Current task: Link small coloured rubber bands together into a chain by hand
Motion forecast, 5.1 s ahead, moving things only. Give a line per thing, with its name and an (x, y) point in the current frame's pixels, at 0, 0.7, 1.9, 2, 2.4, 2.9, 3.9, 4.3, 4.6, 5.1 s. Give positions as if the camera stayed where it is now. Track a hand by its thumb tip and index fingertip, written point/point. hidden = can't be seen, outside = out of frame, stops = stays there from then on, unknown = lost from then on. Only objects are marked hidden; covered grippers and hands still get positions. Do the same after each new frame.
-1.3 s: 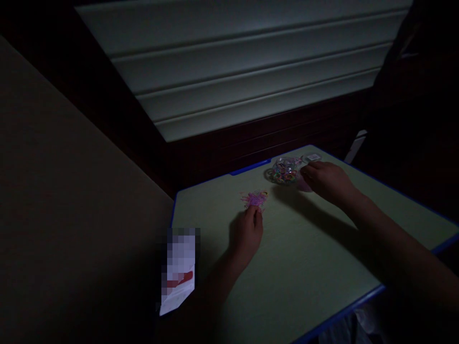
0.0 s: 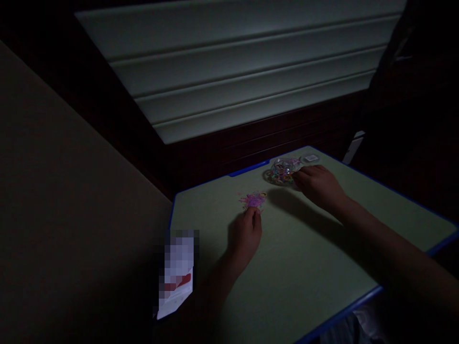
small rubber band chain: (293, 176) (262, 207) (263, 204) (264, 204) (268, 202) (267, 206) (265, 206) (265, 207) (266, 208) (266, 212)
right hand: (297, 180)/(295, 179) (266, 212)/(263, 211) (272, 206)/(269, 206) (273, 204)/(271, 204) (278, 203)/(274, 200) (276, 208)/(273, 207) (275, 209)/(270, 203) (274, 214)/(271, 208) (273, 214)/(276, 212) (272, 218)/(275, 214)

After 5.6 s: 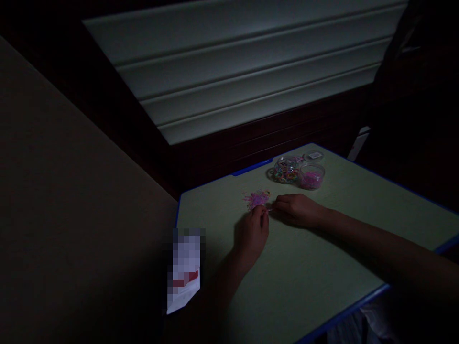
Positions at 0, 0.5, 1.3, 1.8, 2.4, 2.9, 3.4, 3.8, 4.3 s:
small rubber band chain: (270, 208) (272, 210) (271, 208) (272, 207) (273, 206) (315, 168) (315, 167) (289, 183) (266, 204)
right hand: (276, 213)/(275, 211) (279, 209)/(279, 209) (280, 209)/(278, 208) (279, 210)/(279, 210) (281, 207)/(280, 208) (320, 169)/(319, 170) (319, 168)/(320, 169) (292, 188)/(292, 188) (275, 209)/(272, 210)

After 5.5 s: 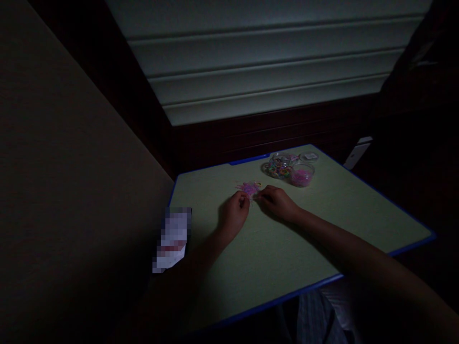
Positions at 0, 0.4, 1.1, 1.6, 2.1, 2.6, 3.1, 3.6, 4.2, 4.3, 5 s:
small rubber band chain: (254, 197) (257, 195) (258, 194) (258, 194) (258, 197) (278, 177) (306, 166) (304, 165) (277, 182) stops
left hand: (248, 198)/(248, 197) (251, 200)/(252, 196) (254, 201)/(255, 200) (253, 200)/(256, 199) (254, 201)/(256, 202) (253, 201)/(255, 200) (247, 198)/(250, 197) (239, 198)/(241, 200) (249, 203)/(245, 202) stops
right hand: (260, 198)/(257, 199) (263, 195)/(259, 196) (262, 194)/(260, 198) (262, 195)/(258, 193) (262, 197)/(260, 199) (281, 179)/(279, 180) (312, 165)/(311, 168) (309, 163)/(304, 164) (279, 182)/(276, 182) stops

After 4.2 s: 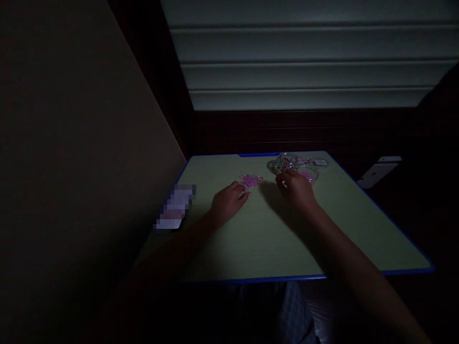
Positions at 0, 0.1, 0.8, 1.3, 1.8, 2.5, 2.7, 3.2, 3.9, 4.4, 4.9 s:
small rubber band chain: (278, 180) (278, 180) (279, 179) (272, 181) (256, 188) (254, 191) (256, 189) (308, 172) (301, 170) (288, 173) (255, 192)
left hand: (247, 194)/(244, 192) (247, 194)/(245, 192) (243, 192)/(243, 194) (240, 187)/(242, 187) (244, 191)/(246, 189) (247, 194)/(248, 192) (248, 196)/(249, 194) (248, 197)/(250, 196) (248, 200)/(249, 199) (244, 199)/(246, 202) (247, 199)/(249, 198)
right hand: (280, 180)/(277, 180) (280, 180)/(278, 180) (281, 179)/(279, 180) (274, 184)/(270, 182) (261, 194)/(258, 190) (258, 195)/(255, 195) (262, 193)/(257, 193) (313, 173)/(311, 175) (303, 172)/(302, 173) (291, 175)/(287, 174) (262, 194)/(260, 190)

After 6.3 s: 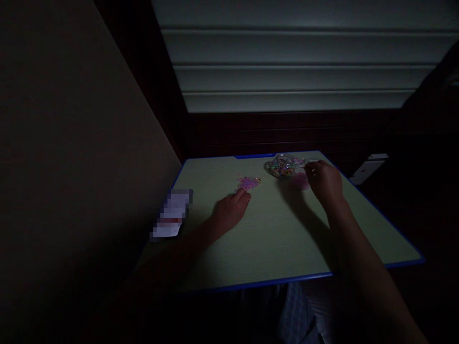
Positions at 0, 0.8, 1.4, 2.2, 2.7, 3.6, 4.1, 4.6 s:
small rubber band chain: (306, 170) (308, 172) (296, 172) (294, 174) (284, 176) (255, 192) (256, 192) (299, 171)
left hand: (246, 202)/(248, 201) (246, 200)/(248, 199) (245, 199)/(245, 197) (239, 197)/(242, 197) (242, 195)/(243, 194) (248, 205)/(255, 200) (247, 202)/(252, 197) (238, 192)/(241, 191)
right hand: (308, 169)/(305, 169) (311, 170)/(309, 171) (299, 171)/(298, 173) (296, 173)/(295, 176) (287, 177)/(285, 179) (262, 198)/(254, 193) (264, 197)/(262, 197) (303, 172)/(302, 174)

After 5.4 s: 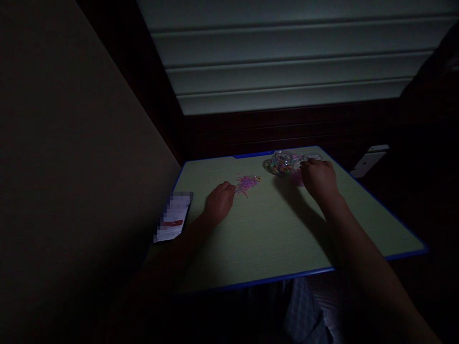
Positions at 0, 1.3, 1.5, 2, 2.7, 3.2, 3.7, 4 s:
small rubber band chain: (301, 168) (288, 171) (288, 171) (285, 173) (253, 190) (252, 193) (292, 169) (304, 167)
left hand: (233, 191)/(236, 192) (233, 193)/(235, 194) (233, 193)/(235, 194) (234, 191)/(236, 192) (246, 198)/(249, 195) (246, 200)/(251, 197) (242, 194)/(245, 191) (239, 192)/(242, 190)
right hand: (304, 168)/(303, 170) (290, 172)/(288, 173) (291, 173)/(287, 172) (287, 174)/(285, 173) (260, 194)/(256, 191) (257, 198)/(253, 198) (294, 170)/(293, 172) (310, 166)/(308, 169)

